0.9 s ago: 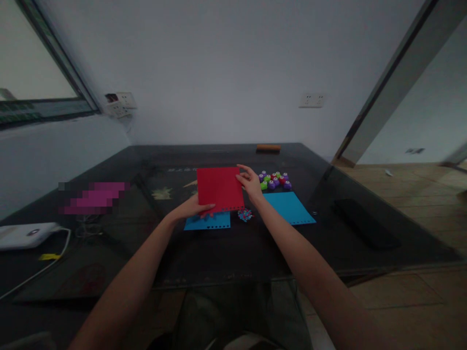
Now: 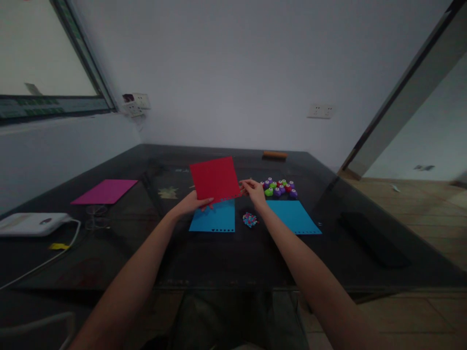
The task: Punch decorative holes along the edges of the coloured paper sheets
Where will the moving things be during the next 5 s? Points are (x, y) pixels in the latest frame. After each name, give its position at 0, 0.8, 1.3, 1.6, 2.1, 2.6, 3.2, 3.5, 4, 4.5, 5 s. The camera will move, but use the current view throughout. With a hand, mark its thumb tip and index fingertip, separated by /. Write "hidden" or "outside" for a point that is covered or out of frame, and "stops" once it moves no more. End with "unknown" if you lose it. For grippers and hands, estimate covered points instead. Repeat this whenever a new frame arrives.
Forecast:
red paper sheet: (215, 181) (187, 167) (194, 169) (201, 170) (212, 175) (239, 170) (233, 176) (239, 177) stops
purple craft punch: hidden (227, 183) (228, 182) (228, 183) (238, 185) (260, 201) stops
left hand: (214, 199)/(211, 206) (199, 183)/(200, 189) (204, 186)/(204, 191) (208, 188)/(209, 195) (219, 195)/(219, 201) (245, 195)/(246, 200) (243, 197)/(246, 205) (245, 201)/(246, 209) (246, 202)/(245, 214) (247, 205)/(247, 209) (247, 206)/(248, 209)
right hand: (242, 182)/(240, 183) (230, 188)/(231, 179) (226, 186)/(229, 182) (226, 186)/(229, 183) (231, 188)/(232, 185) (254, 208)/(255, 198) (258, 205)/(256, 199) stops

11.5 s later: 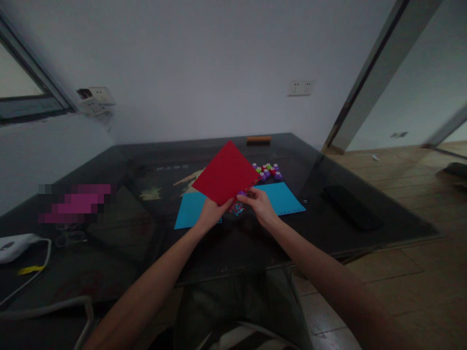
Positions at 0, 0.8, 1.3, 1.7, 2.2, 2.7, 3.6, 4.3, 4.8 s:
red paper sheet: (226, 174) (222, 175) (219, 173) (215, 171) (216, 170) (217, 170) (212, 169) (214, 173) (222, 175)
purple craft punch: (241, 195) (238, 196) (237, 195) (240, 194) (240, 197) (240, 196) (250, 187) (278, 162) (269, 157)
left hand: (232, 198)/(232, 194) (230, 197)/(230, 193) (228, 194)/(228, 196) (226, 192)/(227, 196) (226, 193)/(227, 198) (226, 193)/(227, 199) (219, 189)/(222, 194) (222, 191)/(223, 197) (226, 195)/(226, 199)
right hand: (237, 197)/(239, 190) (236, 199)/(236, 191) (235, 198)/(234, 194) (242, 187)/(238, 194) (240, 190)/(240, 199) (240, 190)/(240, 198) (245, 189)/(244, 183) (273, 165)/(274, 159) (267, 159)/(266, 155)

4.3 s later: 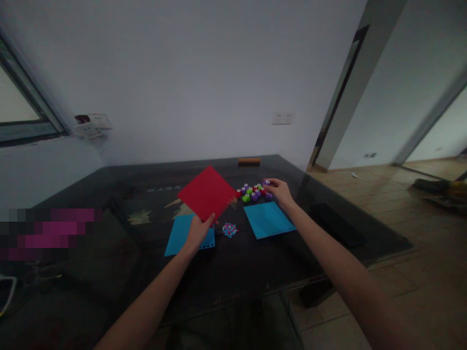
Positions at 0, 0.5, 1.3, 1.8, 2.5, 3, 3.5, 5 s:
red paper sheet: (208, 194) (216, 197) (217, 198) (227, 202) (242, 209) (263, 198) (270, 215) (270, 217)
purple craft punch: (267, 183) (259, 178) (254, 184) hidden hidden hidden hidden hidden
left hand: (215, 213)/(216, 218) (219, 216)/(219, 220) (221, 217)/(221, 223) (226, 221)/(226, 218) (224, 219)/(224, 219) (239, 207)/(237, 195) (251, 225)/(252, 218) (260, 235)/(257, 223)
right hand: (262, 186)/(263, 180) (258, 180)/(257, 176) (254, 183)/(253, 182) (260, 189)/(256, 191) (256, 206)/(257, 204) (275, 200)/(275, 196) (282, 210)/(279, 206) (279, 211)/(278, 205)

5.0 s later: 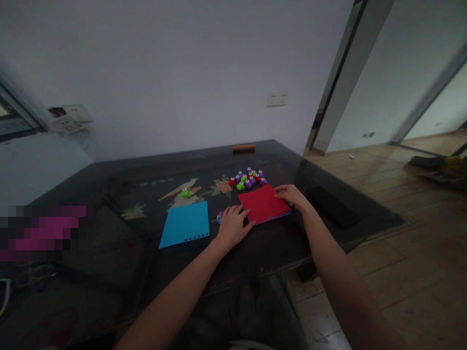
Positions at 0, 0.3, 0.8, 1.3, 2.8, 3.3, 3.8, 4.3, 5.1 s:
left hand: (254, 222)/(251, 211) (255, 222)/(251, 211) (255, 225)/(252, 211) (255, 224)/(252, 212) (254, 224)/(251, 212) (255, 225)/(251, 209) (200, 204)/(203, 199) (179, 211)/(178, 203) (180, 219)/(179, 206)
right hand: (274, 197)/(272, 191) (277, 193)/(277, 190) (276, 194)/(275, 191) (277, 193)/(275, 191) (265, 190)/(266, 188) (267, 189)/(267, 187) (257, 185)/(256, 183) (201, 210)/(205, 200) (199, 219)/(204, 203)

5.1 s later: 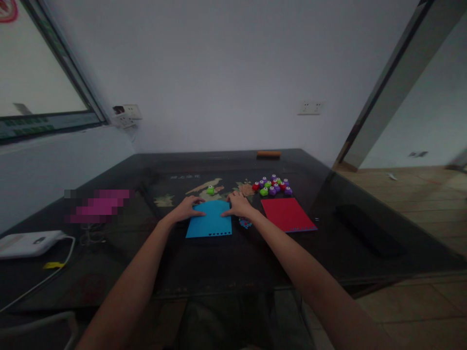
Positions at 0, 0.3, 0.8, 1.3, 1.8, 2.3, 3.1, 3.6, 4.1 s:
blue paper sheet: (210, 219) (210, 218) (209, 209) (219, 190) (221, 186) (238, 179) (254, 181) (257, 180) (260, 175)
green craft punch: (211, 191) (211, 191) (211, 191) (211, 191) (211, 191) (211, 191) (211, 189) (220, 186) (229, 196)
left hand: (205, 214)/(204, 202) (204, 212)/(203, 201) (200, 196)/(196, 194) unknown
right hand: (222, 217)/(227, 202) (224, 213)/(226, 200) (221, 202)/(220, 199) (228, 193)/(229, 193) (228, 198)/(228, 191) (241, 191)/(242, 189) (253, 197)/(253, 193) (254, 197)/(256, 191) (255, 195)/(257, 190)

